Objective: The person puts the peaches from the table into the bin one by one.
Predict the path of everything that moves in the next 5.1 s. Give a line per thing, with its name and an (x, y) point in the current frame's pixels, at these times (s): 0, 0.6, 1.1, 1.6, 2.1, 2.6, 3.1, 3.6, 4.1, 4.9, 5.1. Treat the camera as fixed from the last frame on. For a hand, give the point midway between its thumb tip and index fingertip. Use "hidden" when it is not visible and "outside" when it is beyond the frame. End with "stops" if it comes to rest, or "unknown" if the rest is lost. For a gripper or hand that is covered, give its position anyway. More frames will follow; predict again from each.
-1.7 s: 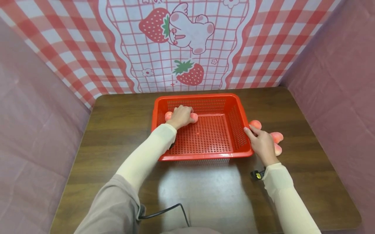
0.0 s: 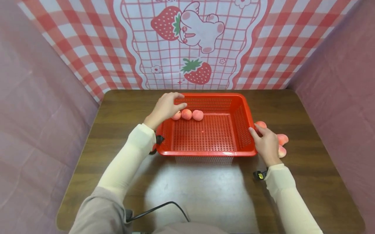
yellow and pink peach: (152, 151) (152, 151) (152, 151) (152, 151) (152, 151) (150, 146) (151, 146) (151, 145) (151, 143) (146, 132) (144, 129)
left hand: (189, 101) (168, 103) (157, 114) (156, 124) (157, 134) (154, 141) (157, 145) (156, 145) (155, 142) (149, 132) (148, 129)

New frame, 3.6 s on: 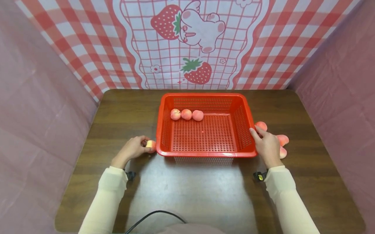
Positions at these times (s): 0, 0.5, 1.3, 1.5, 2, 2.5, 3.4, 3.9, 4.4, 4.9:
yellow and pink peach: (151, 146) (151, 144) (146, 133) (144, 130) (143, 124) (143, 117) (151, 105) (159, 98) (170, 96) (183, 94)
left hand: (156, 145) (155, 142) (149, 132) (147, 130) (145, 124) (146, 116) (153, 104) (162, 98) (173, 96) (186, 94)

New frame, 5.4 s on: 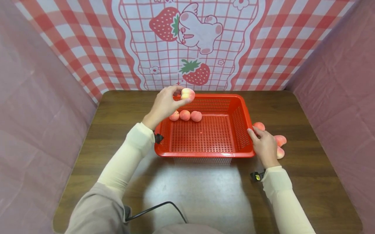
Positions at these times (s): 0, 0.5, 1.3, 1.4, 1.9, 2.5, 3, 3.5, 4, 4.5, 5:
yellow and pink peach: (188, 95) (194, 97) (201, 104) (201, 106) (205, 111) (207, 116) (209, 118) (208, 116) stops
left hand: (192, 96) (198, 98) (204, 105) (204, 106) (209, 111) (212, 116) (211, 117) (207, 114) (208, 111) (208, 110) (206, 107)

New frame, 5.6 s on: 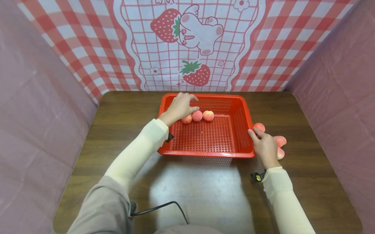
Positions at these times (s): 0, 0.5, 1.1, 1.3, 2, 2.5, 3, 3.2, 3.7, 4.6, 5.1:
left hand: (202, 105) (197, 105) (182, 105) (176, 104) (164, 109) (163, 113) stops
right hand: (254, 128) (254, 128) (254, 127) (254, 127) (254, 127) (254, 127) (254, 128) (254, 127) (262, 125) (266, 125) (261, 125)

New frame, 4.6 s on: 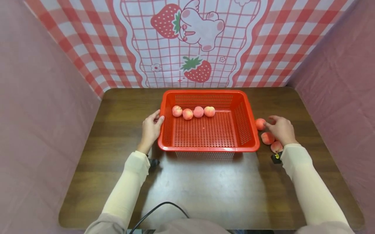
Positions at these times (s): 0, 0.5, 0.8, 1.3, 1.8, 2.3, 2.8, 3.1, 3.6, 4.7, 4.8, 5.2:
orange-red peach: (261, 124) (261, 124) (260, 123) (260, 123) (261, 124) (263, 121) (265, 114) (265, 109) (265, 101) (246, 92) (244, 93) (236, 96)
right hand: (268, 120) (263, 120) (261, 121) (261, 121) (262, 122) (266, 118) (268, 111) (268, 107) (267, 99) (249, 92) (247, 93) (239, 95)

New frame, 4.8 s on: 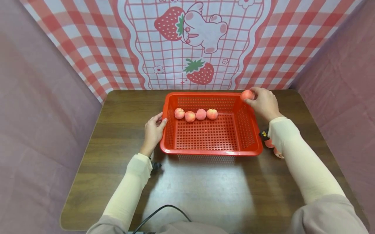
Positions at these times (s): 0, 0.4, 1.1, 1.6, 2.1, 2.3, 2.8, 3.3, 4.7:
orange-red peach: (247, 96) (239, 99) (228, 108) (225, 113) stops
right hand: (250, 96) (242, 98) (230, 105) (228, 110) (226, 112) (226, 112) (228, 111) (229, 109) (249, 98)

